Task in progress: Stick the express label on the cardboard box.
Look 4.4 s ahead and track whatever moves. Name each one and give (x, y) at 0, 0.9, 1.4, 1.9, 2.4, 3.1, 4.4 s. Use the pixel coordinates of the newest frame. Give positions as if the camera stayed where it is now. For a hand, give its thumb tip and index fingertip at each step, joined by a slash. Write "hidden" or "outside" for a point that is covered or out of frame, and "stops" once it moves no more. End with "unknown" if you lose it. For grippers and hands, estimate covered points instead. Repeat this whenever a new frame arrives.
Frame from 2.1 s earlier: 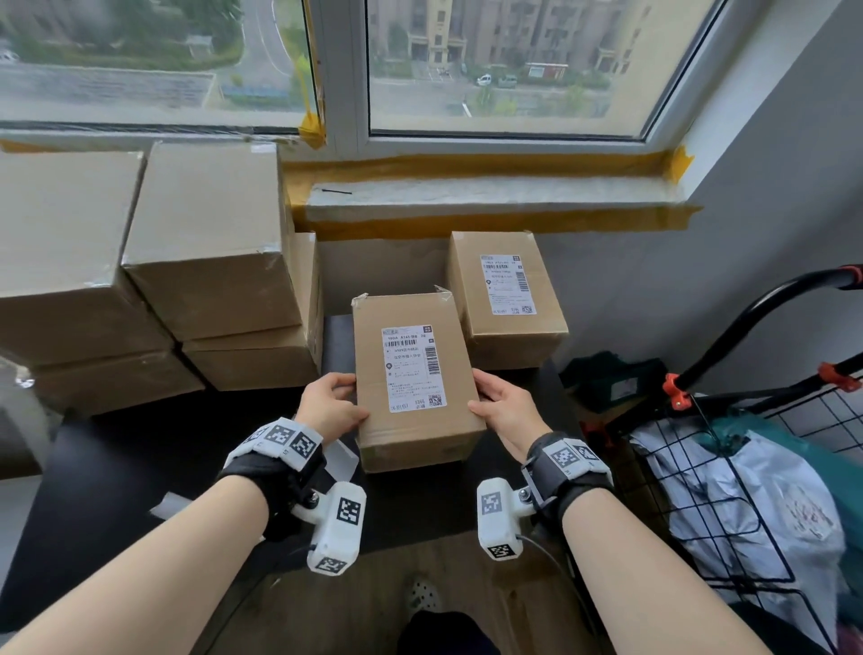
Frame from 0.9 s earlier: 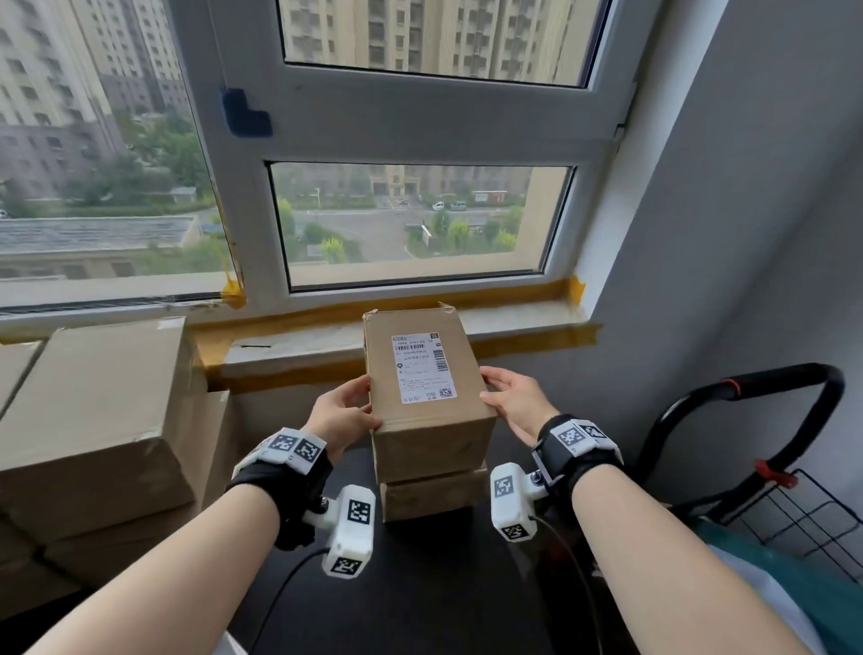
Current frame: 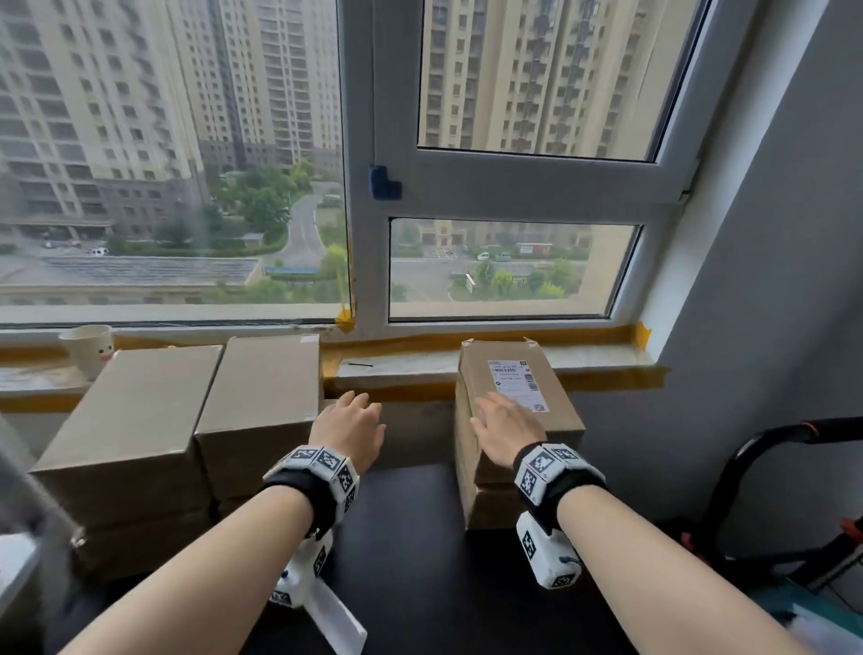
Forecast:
cardboard box: (263, 405) (264, 402) (275, 407) (324, 382) (388, 441) (410, 531) (429, 524)
left hand: (386, 418)/(380, 401) (196, 440)/(192, 427) (219, 427)/(204, 427) (266, 403)/(265, 392) (333, 494)/(321, 457) (369, 596)/(353, 555) outside
right hand: (474, 411)/(474, 403) (286, 415)/(307, 391) (305, 430)/(324, 397) (359, 418)/(367, 381) (434, 489)/(437, 440) (462, 586)/(463, 532) outside

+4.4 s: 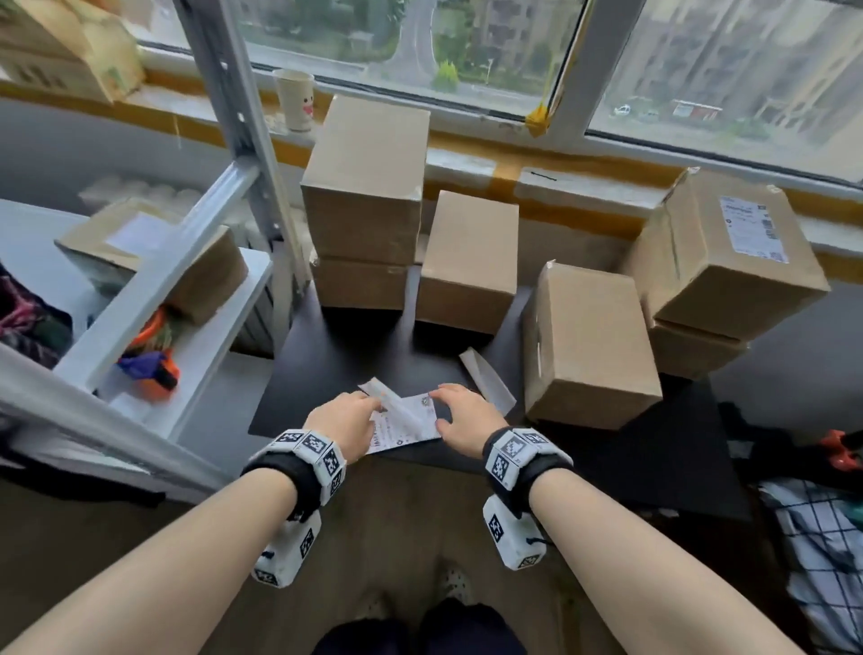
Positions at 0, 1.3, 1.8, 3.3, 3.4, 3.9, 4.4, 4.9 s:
white express label: (402, 424) (409, 433) (413, 438) (458, 348) (462, 344) (451, 328) stops
left hand: (373, 416)/(383, 401) (354, 457)/(366, 416) (357, 458)/(370, 417) (434, 310)/(434, 317) (435, 306)/(437, 313) (441, 284)/(452, 299) (459, 299)/(458, 300) (462, 316)/(457, 310)
right hand: (440, 418)/(428, 391) (391, 453)/(384, 446) (407, 478)/(395, 459) (477, 314)/(469, 314) (477, 308)/(476, 294) (447, 310)/(445, 300) (459, 295)/(450, 301) (462, 309)/(454, 315)

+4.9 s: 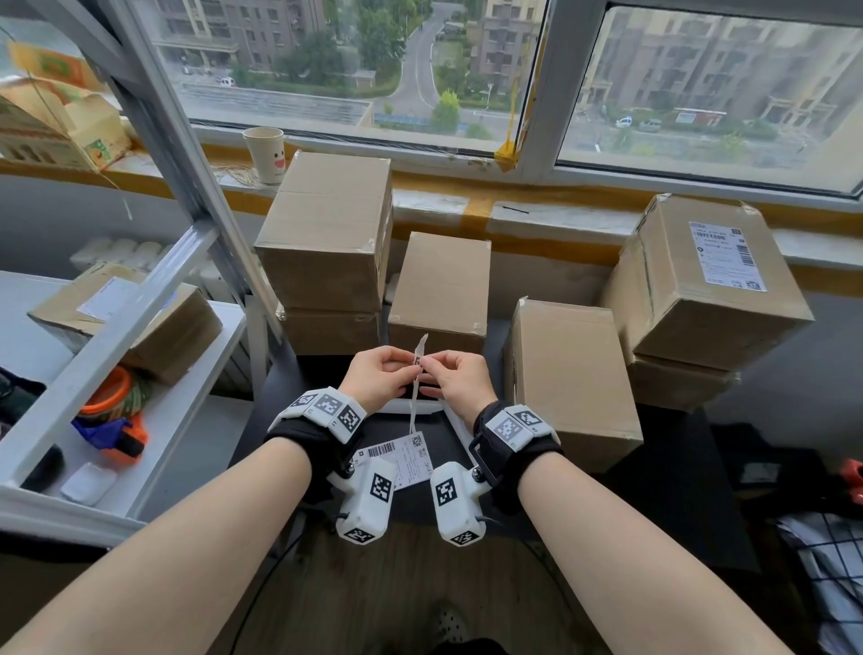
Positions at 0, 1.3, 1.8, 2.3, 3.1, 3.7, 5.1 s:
white express label: (417, 378) (391, 388) (343, 382) (406, 349) (532, 371) (568, 369) (558, 370)
curled white backing paper: hidden (421, 382) (433, 422) (418, 413) stops
left hand: (421, 368)/(418, 361) (369, 362)/(370, 361) (322, 365)/(324, 362) (391, 337)/(395, 336) (514, 363)/(510, 363) (555, 355)/(549, 362) (550, 376)/(536, 362)
right hand: (423, 359)/(416, 365) (446, 365)/(441, 366) (458, 384)/(452, 385) (395, 360)/(411, 350) (561, 359)/(561, 358) (589, 361)/(594, 351) (557, 356)/(557, 331)

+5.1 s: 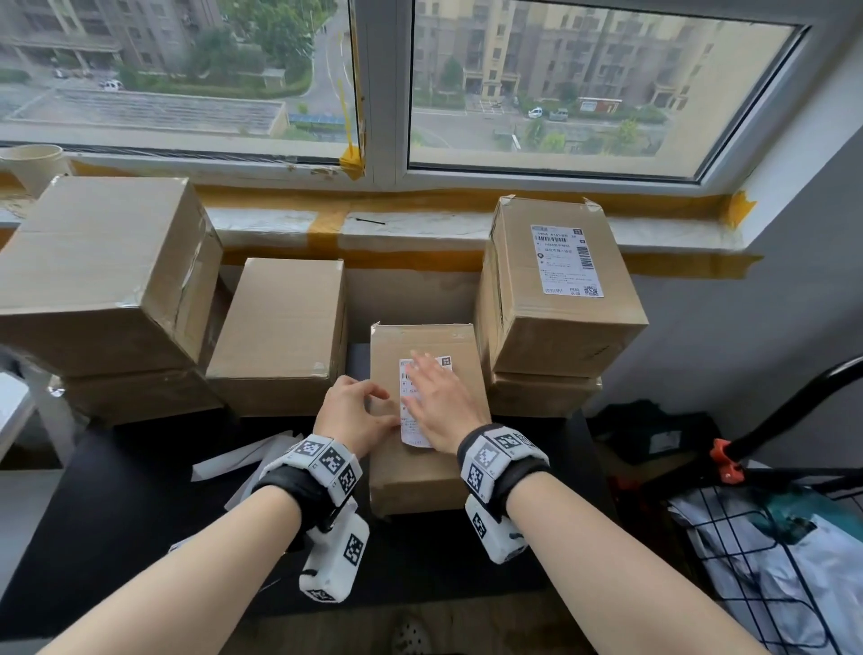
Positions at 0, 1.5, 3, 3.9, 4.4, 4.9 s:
cardboard box: (425, 412) (425, 412) (425, 412) (425, 420) (410, 378) (429, 346)
white express label: (422, 400) (431, 398) (431, 398) (431, 398) (410, 362) (429, 332)
left hand: (400, 416)/(387, 400) (383, 432)/(380, 386) (404, 441)/(368, 376) (382, 457)/(369, 440) (367, 423)/(357, 407) (387, 387)/(382, 373)
right hand: (406, 392)/(409, 360) (417, 476)/(423, 434) (406, 410)/(402, 381) (482, 469)/(498, 443) (459, 421)/(465, 397) (454, 400)/(441, 364)

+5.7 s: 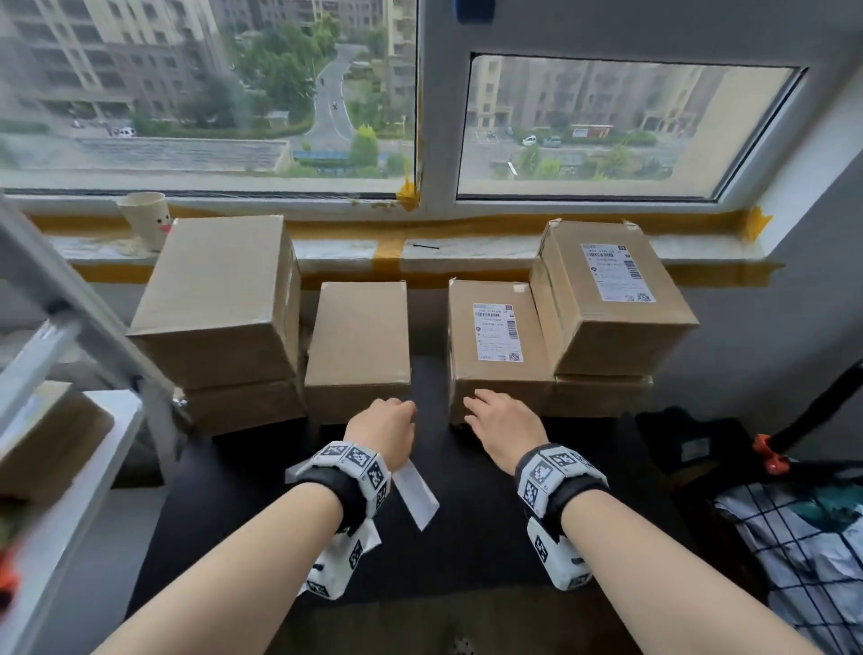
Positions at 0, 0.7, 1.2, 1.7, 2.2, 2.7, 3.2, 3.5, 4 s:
white express label: (340, 541) (315, 547) (332, 552) (326, 557) (326, 532) (331, 475) (355, 450) (359, 440) (321, 417)
white express label: hidden hidden hidden hidden (201, 618) (195, 628) outside stops
left hand: (411, 416)/(411, 412) (266, 626)/(279, 596) outside/(288, 605) (294, 598)/(299, 604) (285, 587)/(283, 560) (311, 562)/(320, 522) (338, 507)/(332, 471) (332, 469)/(329, 476) (315, 422)/(330, 429)
right hand: (468, 410)/(463, 392) (317, 574)/(319, 542) (326, 619)/(309, 577) (311, 605)/(305, 601) (316, 539)/(314, 539) (342, 464)/(340, 467) (374, 429)/(372, 426) (377, 419)/(386, 404) (314, 440)/(325, 416)

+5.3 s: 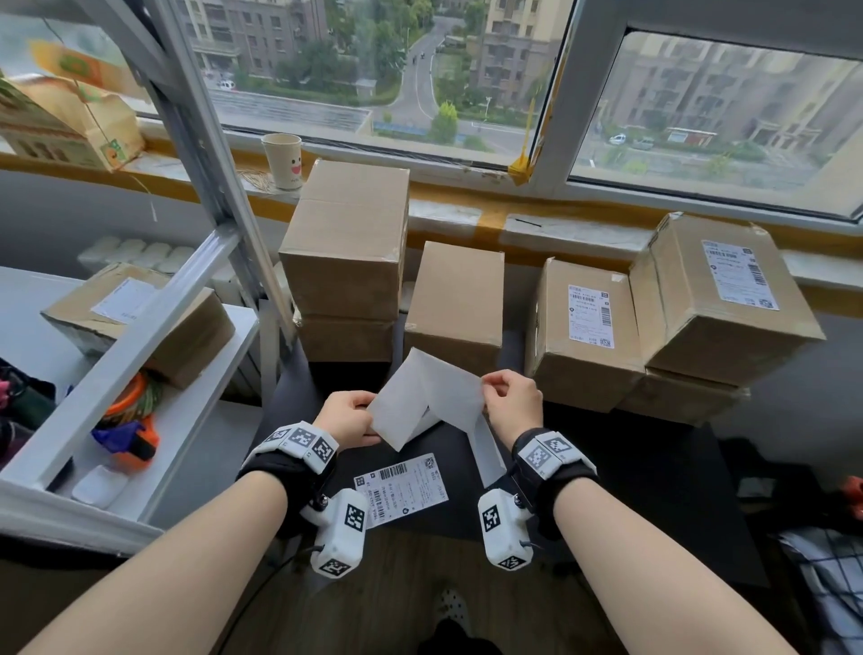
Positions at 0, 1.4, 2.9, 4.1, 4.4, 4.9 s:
white express label: (401, 402) (416, 408) (464, 285) stops
curled white backing paper: (452, 390) (445, 469) stops
left hand: (368, 426)/(387, 406) (392, 422)/(413, 400) (440, 297)/(438, 296) (437, 324)/(443, 313) (437, 334)/(437, 309) (435, 333)/(439, 308)
right hand: (488, 385)/(477, 383) (419, 387)/(423, 394) (479, 292)/(488, 289) (450, 313)/(443, 297) (460, 335)/(453, 313) (462, 317)/(460, 301)

